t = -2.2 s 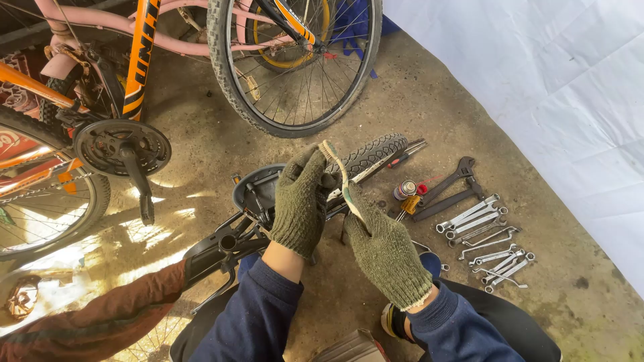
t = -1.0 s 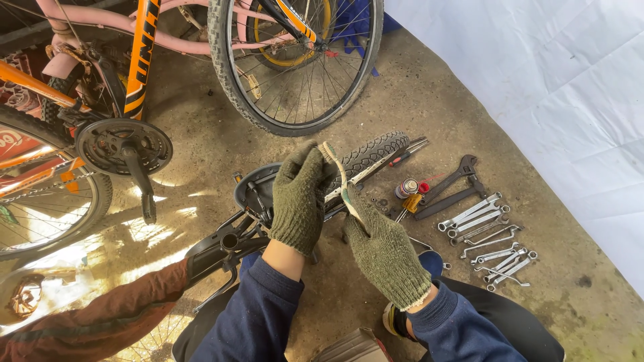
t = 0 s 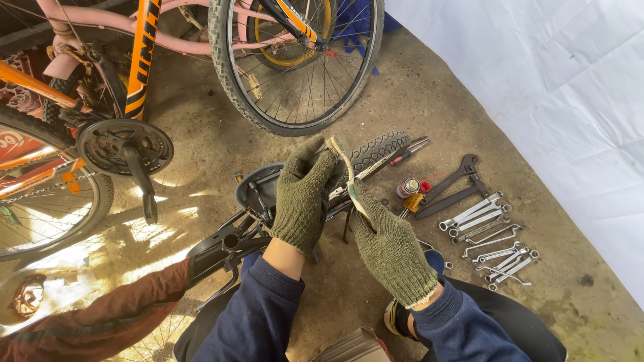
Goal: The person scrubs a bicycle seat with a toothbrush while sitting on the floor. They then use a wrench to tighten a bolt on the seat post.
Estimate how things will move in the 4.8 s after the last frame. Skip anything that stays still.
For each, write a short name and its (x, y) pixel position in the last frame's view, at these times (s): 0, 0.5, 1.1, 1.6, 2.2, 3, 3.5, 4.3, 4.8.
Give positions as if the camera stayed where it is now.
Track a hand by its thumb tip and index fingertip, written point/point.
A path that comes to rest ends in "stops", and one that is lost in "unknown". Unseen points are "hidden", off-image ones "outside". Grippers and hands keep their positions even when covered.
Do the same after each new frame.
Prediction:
left hand: (327, 160)/(322, 140) (321, 156)/(313, 137) (324, 152)/(312, 141) (315, 150)/(304, 140) (330, 153)/(315, 141) (321, 151)/(311, 142) (310, 151)/(305, 146) (315, 153)/(319, 144) (319, 158)/(322, 137)
right hand: (360, 227)/(356, 191) (357, 228)/(354, 184) (357, 226)/(353, 183) (354, 227)/(349, 186) (356, 226)/(352, 182) (354, 229)/(350, 188) (352, 230)/(347, 192) (357, 227)/(354, 192) (361, 217)/(359, 174)

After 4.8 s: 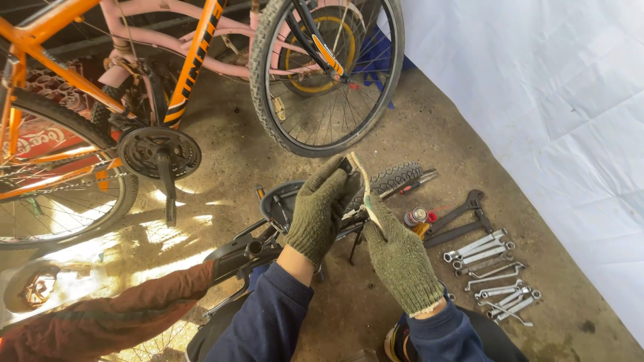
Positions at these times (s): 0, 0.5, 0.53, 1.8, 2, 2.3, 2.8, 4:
white and green toothbrush: (367, 193) (350, 193) (346, 194) (343, 200) (343, 202) (343, 201) (340, 200) (349, 202)
small dark metal part: (347, 165) (329, 164) (324, 164) (322, 168) (318, 167) (322, 169) (320, 168) (333, 175)
left hand: (338, 177)/(341, 158) (320, 173)/(319, 159) (316, 172)/(315, 158) (317, 174)/(318, 166) (312, 171)/(313, 162) (314, 176)/(315, 167) (317, 177)/(318, 167) (329, 179)/(330, 174)
right hand: (371, 236)/(373, 195) (351, 237)/(353, 199) (349, 238)/(349, 199) (347, 241)/(346, 202) (347, 245)/(345, 204) (347, 245)/(346, 203) (346, 242)/(343, 203) (349, 245)/(350, 204)

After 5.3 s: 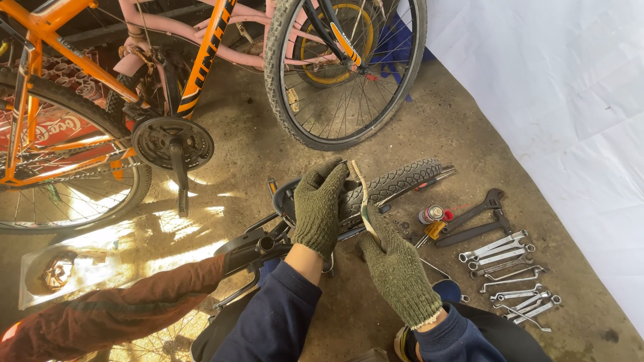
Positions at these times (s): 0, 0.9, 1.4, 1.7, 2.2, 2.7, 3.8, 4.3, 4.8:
white and green toothbrush: (364, 201) (380, 195) (374, 197) (371, 198) (370, 200) (366, 203) (359, 203) (356, 203) (344, 201)
small dark metal part: (346, 165) (364, 168) (354, 164) (352, 164) (352, 166) (351, 172) hidden hidden hidden
left hand: (340, 169)/(340, 160) (362, 180)/(363, 163) (347, 174)/(347, 159) (348, 173)/(348, 161) (346, 173)/(346, 162) (345, 176)/(357, 169) (344, 170)/(349, 165) (342, 169)/(352, 165) (323, 163)/(326, 159)
right hand: (366, 245)/(366, 208) (376, 236)/(379, 196) (374, 242)/(376, 201) (372, 243)/(372, 201) (372, 240)/(371, 204) (366, 246)/(366, 206) (353, 244)/(363, 203) (358, 245)/(360, 202) (351, 250)/(352, 214)

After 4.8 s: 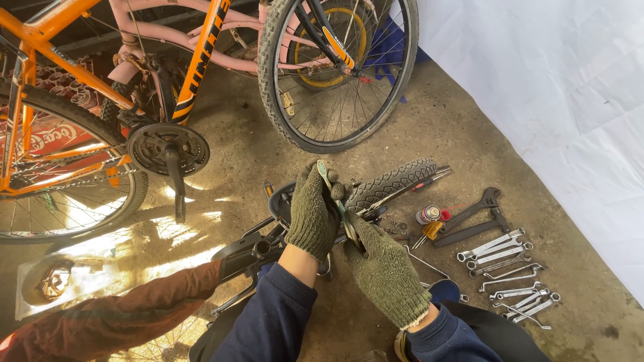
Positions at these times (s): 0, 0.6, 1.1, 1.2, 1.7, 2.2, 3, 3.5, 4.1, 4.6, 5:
white and green toothbrush: (339, 203) (338, 204) (340, 207) (340, 211) (338, 210) (351, 220) (380, 206) (368, 206) (366, 203) stops
small dark metal part: hidden hidden hidden hidden hidden hidden (365, 181) (348, 176) (346, 174) stops
left hand: (317, 166)/(320, 161) (317, 166)/(320, 159) (301, 188)/(313, 161) (298, 189)/(311, 163) (311, 170)/(312, 163) (344, 177)/(348, 172) (361, 185)/(368, 179) (342, 179)/(345, 172) stops
right hand: (347, 252)/(347, 216) (357, 261)/(369, 201) unknown

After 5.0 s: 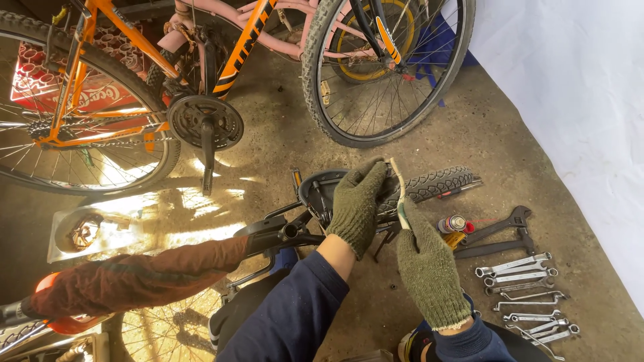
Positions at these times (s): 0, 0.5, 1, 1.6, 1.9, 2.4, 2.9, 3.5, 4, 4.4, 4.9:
white and green toothbrush: (401, 199) (400, 197) (400, 195) (398, 197) (399, 197) (393, 198) (391, 198) (389, 198) (385, 204) (391, 201) (399, 198)
small dark metal part: (386, 164) (386, 163) (388, 164) (388, 171) (388, 172) (381, 166) (378, 167) (373, 171) (368, 176) (374, 174) (383, 166)
left hand: (380, 169)/(385, 161) (379, 168)/(383, 161) (381, 169)/(392, 168) (386, 172)/(403, 170) (384, 170)/(398, 163) (378, 168)/(386, 161) (371, 169)/(374, 161) (370, 174)/(376, 164) (363, 178)/(366, 163) (372, 176)/(373, 163) (383, 169)/(388, 162)
right hand: (404, 238)/(405, 203) (401, 238)/(403, 200) (401, 236)/(402, 202) (399, 235)/(401, 201) (400, 236)/(402, 200) (396, 235)/(396, 200) (396, 236)/(396, 204) (396, 236)/(393, 202) (393, 244)/(389, 205) (396, 242)/(394, 200) (405, 237)/(402, 201)

